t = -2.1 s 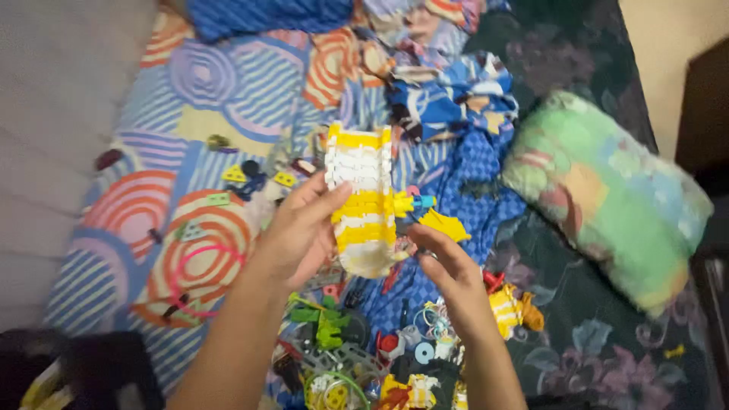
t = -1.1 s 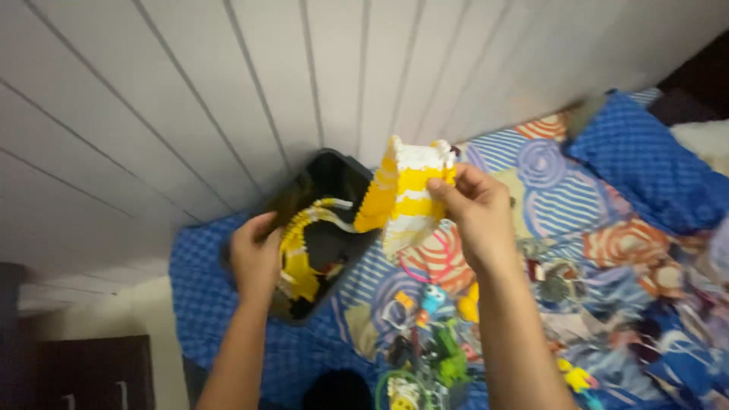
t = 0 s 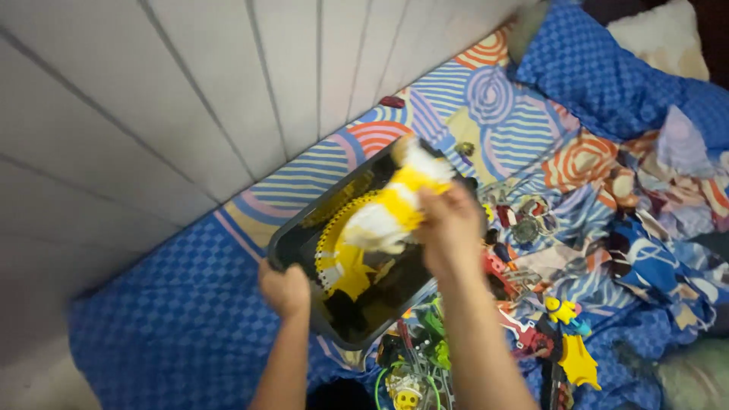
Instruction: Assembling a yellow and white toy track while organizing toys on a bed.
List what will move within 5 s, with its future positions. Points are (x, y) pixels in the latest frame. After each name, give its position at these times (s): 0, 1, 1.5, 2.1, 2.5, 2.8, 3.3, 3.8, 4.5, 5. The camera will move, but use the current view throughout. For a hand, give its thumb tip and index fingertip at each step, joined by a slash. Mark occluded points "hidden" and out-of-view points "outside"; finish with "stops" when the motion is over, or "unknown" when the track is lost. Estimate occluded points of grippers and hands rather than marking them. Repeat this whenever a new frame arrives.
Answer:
black plastic storage box: (370, 245) (473, 208) hidden hidden hidden hidden hidden hidden hidden hidden
left hand: (289, 266)/(278, 255) (556, 345)/(578, 322) outside outside outside outside outside outside outside outside
right hand: (424, 189)/(423, 178) (538, 391)/(535, 382) outside outside outside outside outside outside outside outside

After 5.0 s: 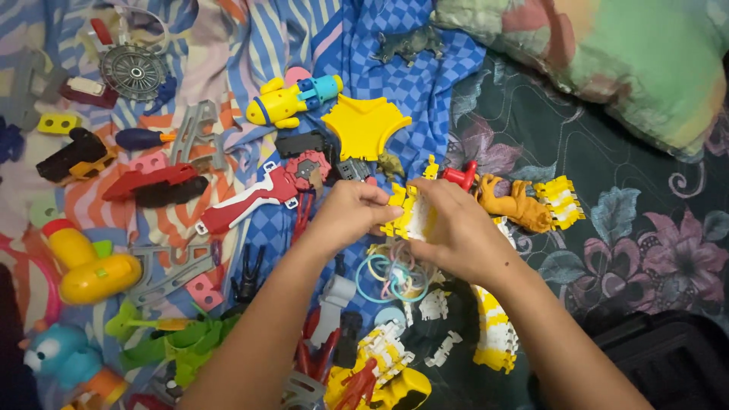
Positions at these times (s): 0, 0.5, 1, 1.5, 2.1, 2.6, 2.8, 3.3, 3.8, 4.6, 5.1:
long yellow and white track strip: (484, 290) (487, 276) (506, 274) (498, 281) (476, 249) (487, 235) (492, 235) (487, 227) (488, 231) (487, 231) (487, 237)
small yellow track link: (430, 164) (431, 158) (433, 153) (426, 172) (432, 165) (426, 165) (433, 163) (414, 166) (420, 167) (420, 167) hidden
left hand: (399, 211)/(393, 208) (419, 187)/(415, 194) (436, 165)/(423, 159) (425, 171)/(429, 169) (420, 179)/(428, 163) (422, 145)/(425, 162) (423, 159)/(427, 157) (421, 153)/(423, 138) (422, 156)/(422, 151) (422, 160)/(423, 157) (432, 183)/(429, 168)
right hand: (413, 248)/(415, 183) (436, 226)/(447, 161) (454, 210)/(478, 161) (446, 209)/(463, 159) (444, 208)/(455, 165) (426, 200)/(450, 162) (427, 197)/(449, 161) (423, 188)/(447, 157) (420, 191)/(447, 158) (419, 190)/(443, 159) (471, 198)/(504, 173)

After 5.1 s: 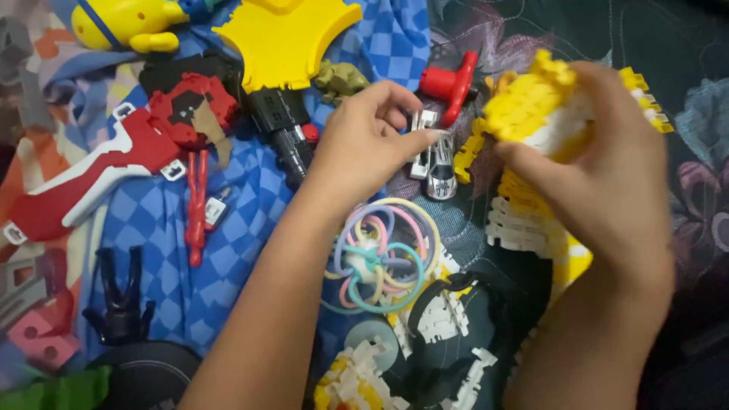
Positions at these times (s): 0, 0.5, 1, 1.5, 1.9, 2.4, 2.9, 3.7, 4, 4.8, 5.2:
long yellow and white track strip: (552, 216) (480, 130) (467, 130) (467, 127) (465, 133) (461, 133) (457, 137) (447, 140) (447, 137) (520, 135) (480, 134)
small white track link: (421, 142) (369, 85) (388, 108) (414, 122) (404, 106) (414, 102) (408, 104) (405, 116) (403, 114) (484, 102) (438, 124)
left hand: (433, 138)/(422, 114) (418, 93)/(411, 87) (395, 97)/(415, 83) (417, 130)/(438, 103) (404, 107)/(413, 77) (412, 101)/(418, 84) (408, 104)/(415, 91) (407, 117)/(409, 108) (403, 115)/(404, 104) (407, 112)/(404, 110) (414, 121)/(411, 124)
right hand: (512, 146)/(574, 77) (446, 155)/(493, 83) (436, 165)/(475, 84) (439, 167)/(472, 83) (442, 171)/(468, 89) (436, 173)/(460, 87) (435, 178)/(454, 92) (429, 180)/(449, 98) (426, 177)/(448, 95) (501, 160)/(547, 90) (469, 180)/(485, 95)

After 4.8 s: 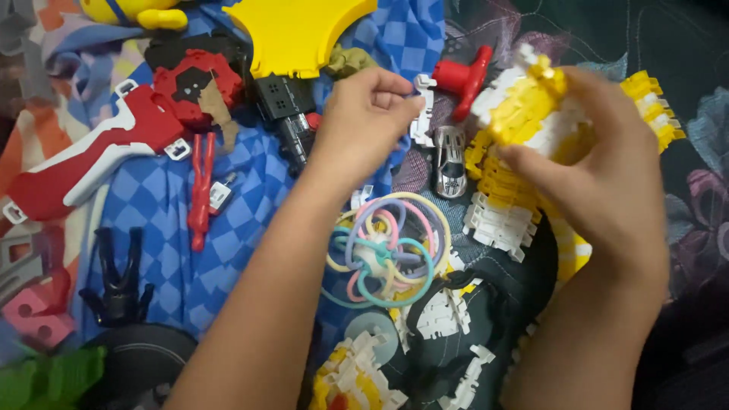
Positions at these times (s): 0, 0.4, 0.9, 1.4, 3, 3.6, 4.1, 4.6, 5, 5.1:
long yellow and white track strip: (535, 125) (495, 122) (485, 124) (481, 123) (230, 3) hidden hidden hidden hidden hidden
curved yellow and white track strip: hidden hidden hidden hidden hidden outside outside (189, 295) (218, 58) outside
small white track link: (501, 89) (452, 110) (442, 107) (442, 109) hidden hidden hidden hidden hidden hidden
pastel loop ball: (385, 249) (385, 249) (385, 249) (385, 249) (385, 249) outside hidden hidden hidden hidden
left hand: (419, 96)/(414, 93) (426, 105)/(421, 108) (421, 89)/(423, 93) (426, 100)/(422, 98) unknown
right hand: (515, 150)/(567, 80) (480, 170)/(503, 81) (465, 172)/(489, 84) (461, 171)/(489, 85) outside (374, 63)/outside unknown

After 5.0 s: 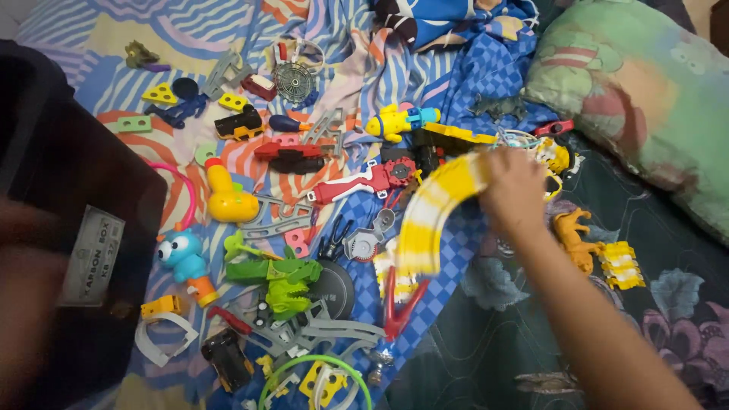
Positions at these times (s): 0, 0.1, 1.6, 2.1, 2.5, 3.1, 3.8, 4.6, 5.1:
curved yellow and white track strip: (439, 203) (456, 172) (506, 168) stops
yellow track connector link: hidden hidden (300, 254) (300, 254) (300, 254) (300, 254) (402, 238) (528, 160) (521, 162)
green plastic ring: (316, 387) (316, 387) (316, 387) (316, 387) (316, 387) (316, 387) (316, 387) (378, 144) (363, 131)
red and silver action figure: (394, 325) (394, 325) (394, 325) (394, 325) (413, 323) (424, 238) stops
yellow and black toy car: (227, 360) hidden (227, 340) (242, 310) (260, 289) (262, 266) (262, 266) hidden hidden
blue and orange owl toy: (186, 263) (186, 263) (186, 263) (186, 263) (186, 263) (186, 263) (204, 202) hidden hidden
white plastic arch: (166, 336) (166, 336) (166, 336) (166, 336) (166, 336) (148, 392) (209, 210) hidden hidden
white plastic arch: hidden hidden hidden (369, 186) (368, 171) stops
right hand: (483, 182)/(481, 155) (512, 171)/(519, 140) (318, 409)/(327, 395) (369, 194)/(378, 180) (386, 382)/(371, 348) (359, 272)/(350, 253) (411, 241)/(411, 229) (509, 169)/(531, 159) (513, 171)/(528, 160)

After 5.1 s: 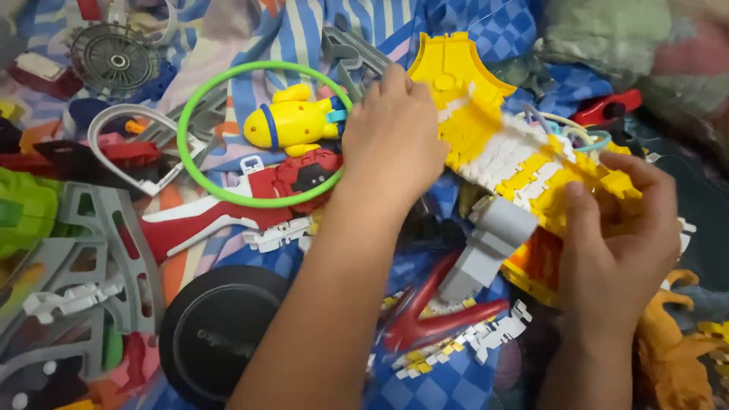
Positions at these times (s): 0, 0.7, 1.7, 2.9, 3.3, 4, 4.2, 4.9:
curved yellow and white track strip: (513, 162) (521, 156) (478, 121) (478, 121) (478, 121) (478, 121) (478, 121) (612, 161)
yellow track connector link: (617, 188) (678, 162) (656, 190) (604, 182) (613, 170) (597, 177) (581, 175) hidden
yellow track connector link: (423, 121) (430, 89) (554, 166) (533, 156) (533, 152) (530, 157) (518, 156) (209, 293)
left hand: (428, 128)/(426, 93) (444, 93)/(432, 91) (551, 182)/(539, 153) (542, 180)/(534, 149) (540, 180)/(533, 149) (534, 185)/(520, 156) (520, 173)/(509, 141) (216, 284)/(231, 264)
right hand: (575, 184)/(607, 158) (627, 163)/(625, 148) (569, 195)/(572, 164) (578, 176)/(582, 162) (586, 174)/(589, 163) (561, 181)/(559, 171) (570, 176)/(558, 161) (462, 112)/(497, 54)

